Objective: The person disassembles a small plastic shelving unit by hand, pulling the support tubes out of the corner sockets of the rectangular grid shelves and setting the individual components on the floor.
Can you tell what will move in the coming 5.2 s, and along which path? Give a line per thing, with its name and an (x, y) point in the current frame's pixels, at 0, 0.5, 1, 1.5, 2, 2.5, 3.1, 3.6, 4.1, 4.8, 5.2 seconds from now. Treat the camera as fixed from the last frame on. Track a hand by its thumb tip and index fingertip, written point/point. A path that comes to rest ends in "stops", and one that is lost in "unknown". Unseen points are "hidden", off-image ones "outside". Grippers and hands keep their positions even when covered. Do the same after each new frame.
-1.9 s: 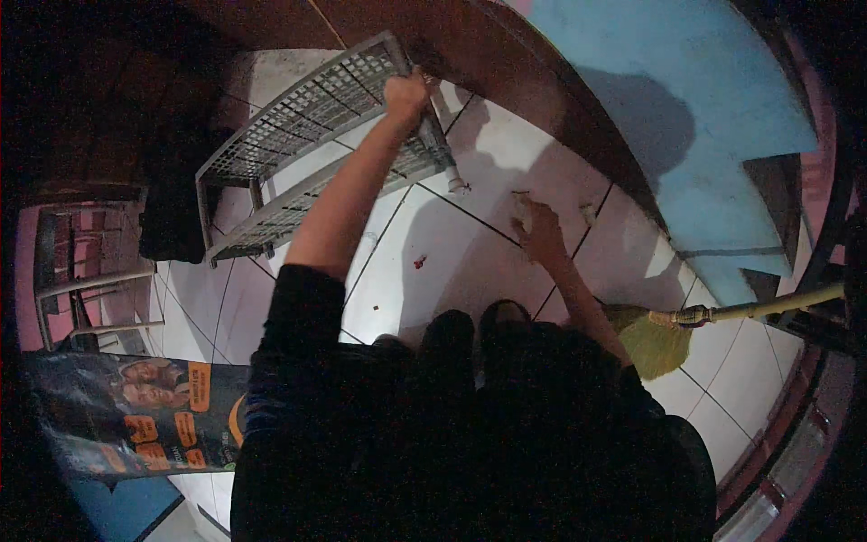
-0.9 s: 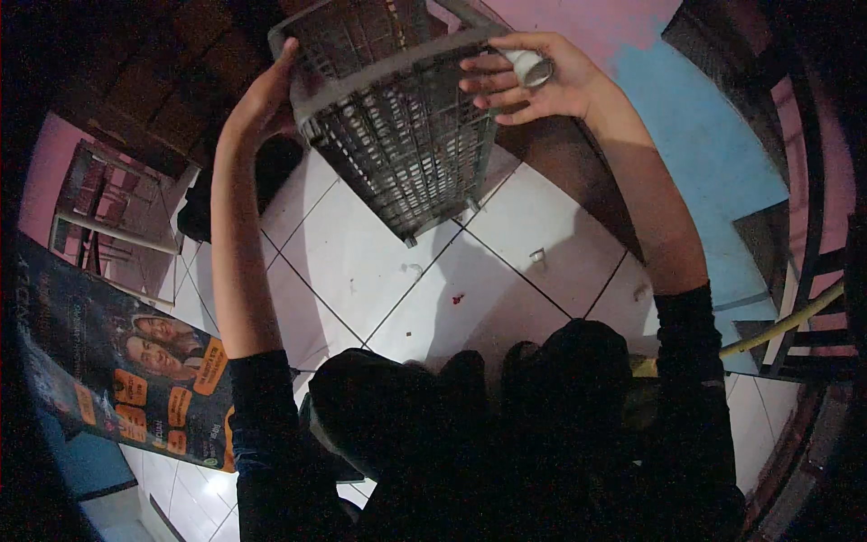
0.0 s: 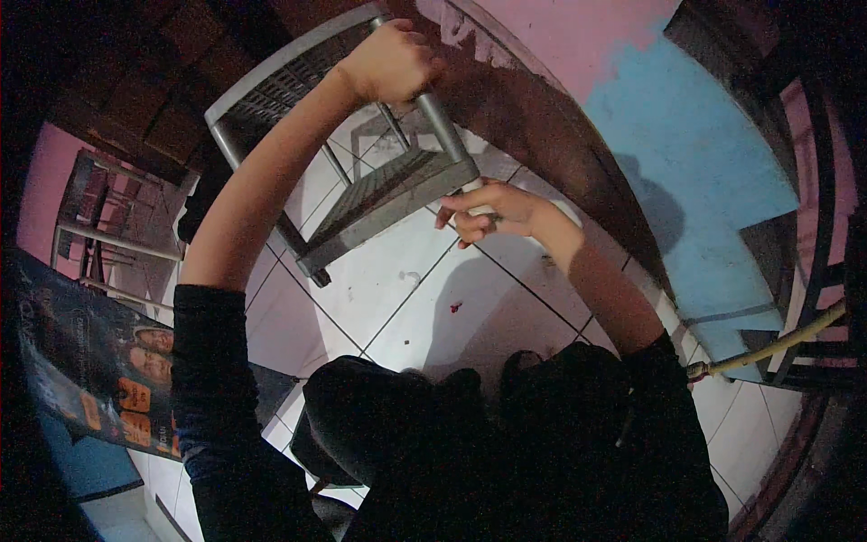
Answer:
grey grid shelf with support tubes: (284, 81) (269, 82) (264, 92) (274, 86) (281, 72) (278, 73) (277, 76) (278, 80) (287, 79) (280, 85) (294, 89)
grey rectangular grid shelf: (386, 196) (369, 192) (375, 198) (386, 199) (391, 187) (387, 186) (384, 193) (387, 200) (394, 201) (399, 204) (403, 206)
short white plastic foot tube: (480, 201) (451, 185) (469, 198) (480, 208) (482, 198) (474, 204) (470, 213) (476, 221) (482, 229) (490, 223) (493, 237)
left hand: (414, 87)/(427, 64) (409, 68)/(398, 56) (429, 72)/(413, 58) (435, 69)/(423, 59) (444, 65)/(434, 50) (431, 67)/(425, 54) (433, 81)/(418, 72) (435, 84)/(426, 66) (447, 84)/(432, 76) (456, 83)/(449, 65) (460, 101)/(455, 81)
right hand: (443, 201)/(444, 221) (423, 187)/(446, 198) (439, 212)/(469, 224) (450, 216)/(472, 235) (453, 204)/(471, 222) (443, 213)/(471, 224) (441, 220)/(463, 231) (445, 228)/(460, 240) (452, 236)/(479, 247) (460, 228)/(478, 243) (465, 246)/(493, 256)

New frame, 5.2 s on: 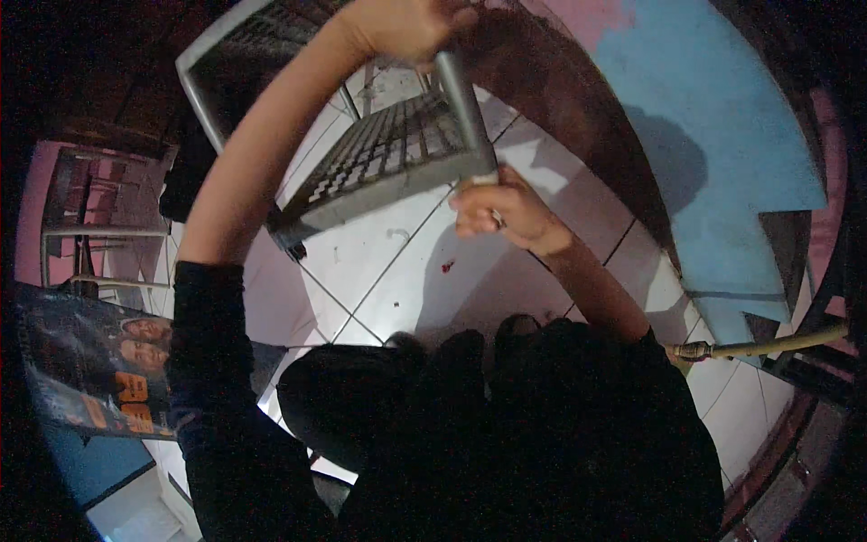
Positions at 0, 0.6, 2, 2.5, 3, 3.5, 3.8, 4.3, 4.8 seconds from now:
grey grid shelf with support tubes: (257, 41) (249, 41) (281, 49) (276, 38) (263, 49) (261, 48) (270, 58) (256, 51) (244, 44)
grey rectangular grid shelf: (382, 156) (375, 154) (374, 182) (379, 179) (382, 178) (380, 177) (372, 189) (379, 177) (375, 184)
short white plastic foot tube: (486, 188) (478, 185) (472, 235) (481, 231) (487, 225) (485, 225) (473, 238) (485, 225) (477, 239)
left hand: (446, 41)/(439, 18) (439, 41)/(426, 21) (430, 83)/(424, 68) (422, 78)/(436, 52) (444, 56)/(429, 46) (429, 60)/(432, 38) (413, 91)/(424, 71) (438, 55)/(424, 41) (420, 48)/(408, 38)
right hand: (454, 199)/(486, 211) (445, 201)/(468, 213) (445, 251)/(463, 251) (449, 249)/(465, 251) (457, 242)/(478, 246) (452, 233)/(466, 240) (445, 253)/(459, 257) (452, 239)/(471, 244) (445, 266)/(464, 270)

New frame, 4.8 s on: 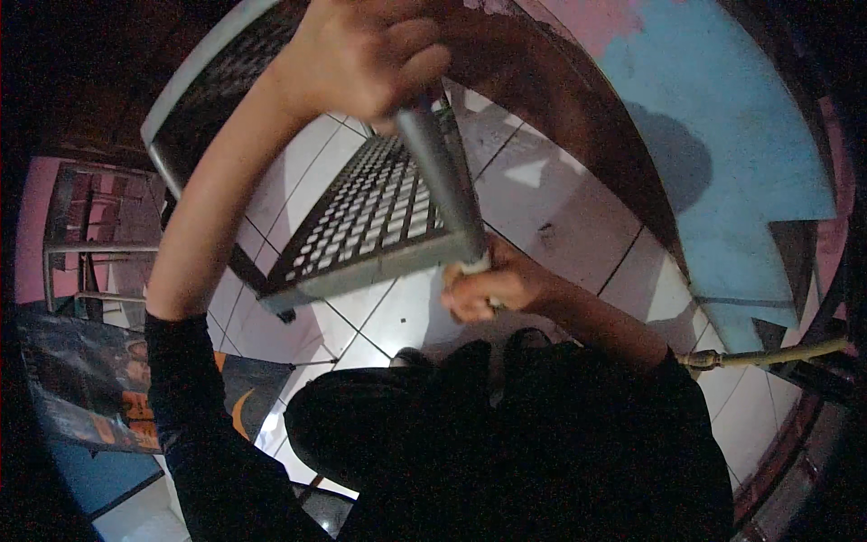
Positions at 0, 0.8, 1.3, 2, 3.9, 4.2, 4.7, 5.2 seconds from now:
grey grid shelf with support tubes: (224, 75) (227, 83) (225, 77) (245, 73) (186, 225) (191, 201) (258, 241) (260, 256)
grey rectangular grid shelf: (370, 217) (364, 212) (361, 182) (368, 199) (343, 245) (329, 243) (338, 180) (348, 200)
short white plastic foot tube: (478, 271) (464, 268) (462, 233) (474, 247) (505, 236) stops
left hand: (411, 66)/(396, 58) (379, 102)/(402, 73) (380, 67)/(412, 39) (414, 75)/(395, 68) (262, 158)/(248, 174) (243, 227)/(230, 216) (344, 234)/(318, 240) (376, 306)/(345, 302)
right hand: (447, 296)/(467, 299) (433, 292)/(452, 294) (431, 244)/(447, 248) (451, 270)/(453, 267) (382, 238)/(371, 173) (350, 257)/(344, 207) (373, 204)/(359, 185) (405, 275)/(394, 251)

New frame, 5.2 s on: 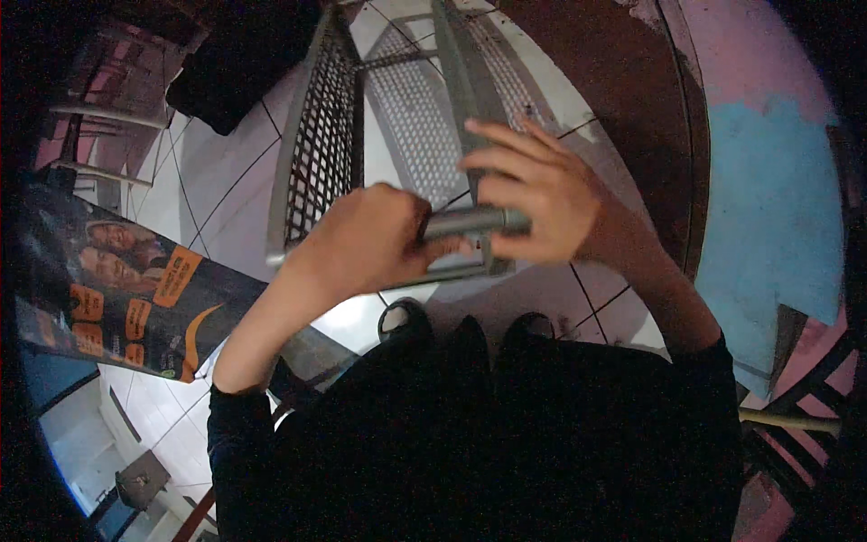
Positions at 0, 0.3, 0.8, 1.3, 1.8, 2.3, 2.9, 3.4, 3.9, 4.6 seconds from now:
grey grid shelf with support tubes: (321, 135) (330, 163) (344, 114) (317, 88) (240, 27) (273, 49) (288, 68) outside (346, 26) (342, 111)
grey rectangular grid shelf: (470, 115) (493, 139) (504, 106) (531, 93) outside (555, 3) (618, 87) outside (564, 13) (448, 71)
left hand: (456, 248)/(409, 231) (441, 328)/(414, 307) (424, 245)/(410, 230) (478, 90)/(431, 60) outside (485, 198)/(428, 150) (502, 341)/(470, 274) (442, 13)/outside unknown
right hand: (501, 225)/(501, 193) (510, 325)/(519, 282) (546, 253)/(525, 177) (510, 243)/(505, 207) (517, 138)/(522, 112) (571, 194)/(581, 144) (591, 334)/(615, 292) (675, 106)/outside (553, 181)/(598, 137) (510, 175)/(501, 124)

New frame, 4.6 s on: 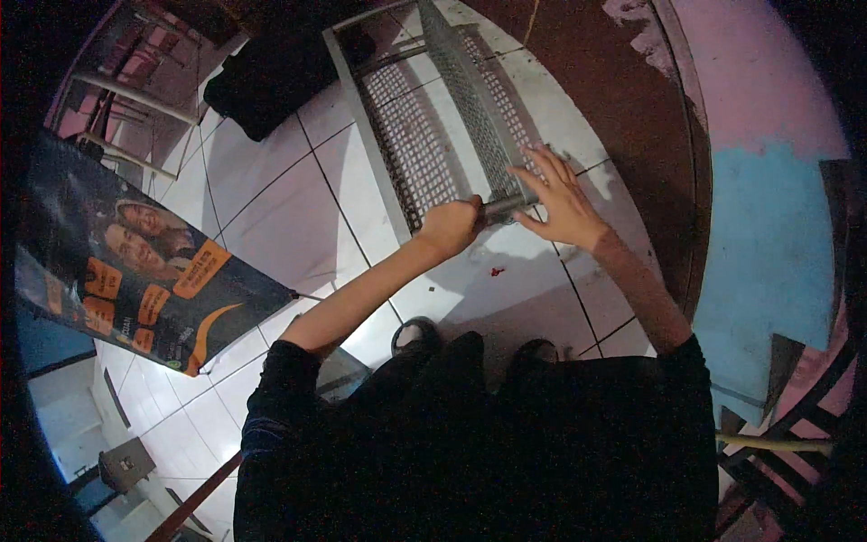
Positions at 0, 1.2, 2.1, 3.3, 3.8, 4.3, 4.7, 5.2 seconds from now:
grey grid shelf with support tubes: (377, 135) (372, 196) (335, 129) (297, 112) (345, 110) (316, 107) (319, 91) (314, 102)
grey rectangular grid shelf: (474, 108) (528, 187) (545, 199) (469, 121) (530, 67) (547, 67) (553, 55) (547, 63)
left hand: (489, 226)/(472, 205) (466, 369)/(436, 341) (467, 106)/(447, 98) (398, 63)/(386, 53) outside (509, 83)/(494, 54) (547, 98)/(536, 69) (526, 57)/(515, 45)
right hand: (522, 207)/(517, 161) (535, 352)/(540, 328) (541, 142)/(552, 103) (447, 140)/(444, 75) (520, 225)/(484, 146) (543, 157)/(616, 31) (541, 148)/(635, 23) (531, 155)/(618, 24)

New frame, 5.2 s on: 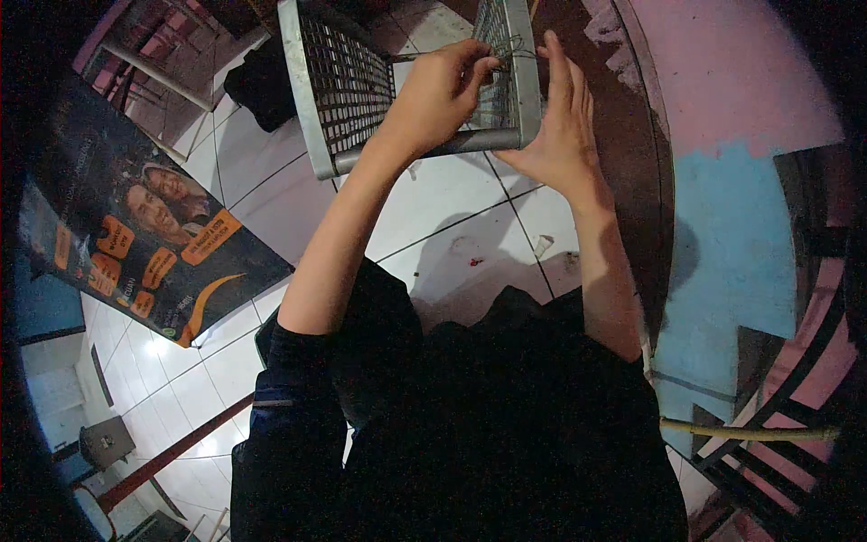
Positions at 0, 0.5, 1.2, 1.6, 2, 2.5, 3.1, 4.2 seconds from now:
grey grid shelf with support tubes: (339, 88) (339, 78) (342, 86) (369, 102) (379, 48) (385, 48) (384, 84) (303, 108)
grey rectangular grid shelf: (508, 68) (511, 59) (524, 93) (562, 130) (572, 74) (558, 82) (576, 129) (640, 191)
left hand: (493, 64)/(487, 56) (508, 91)/(487, 71) (479, 233)/(443, 185) (496, 295)/(464, 251) (513, 201)/(481, 151) (523, 138)/(489, 104) (483, 245)/(477, 214) (285, 161)/(283, 148)
right hand: (497, 138)/(555, 36) (505, 132)/(555, 33) (497, 212)/(511, 183) (519, 271)/(551, 250) (542, 167)/(560, 133) (560, 126)/(577, 83) (545, 266)/(578, 213) (662, 220)/(669, 170)

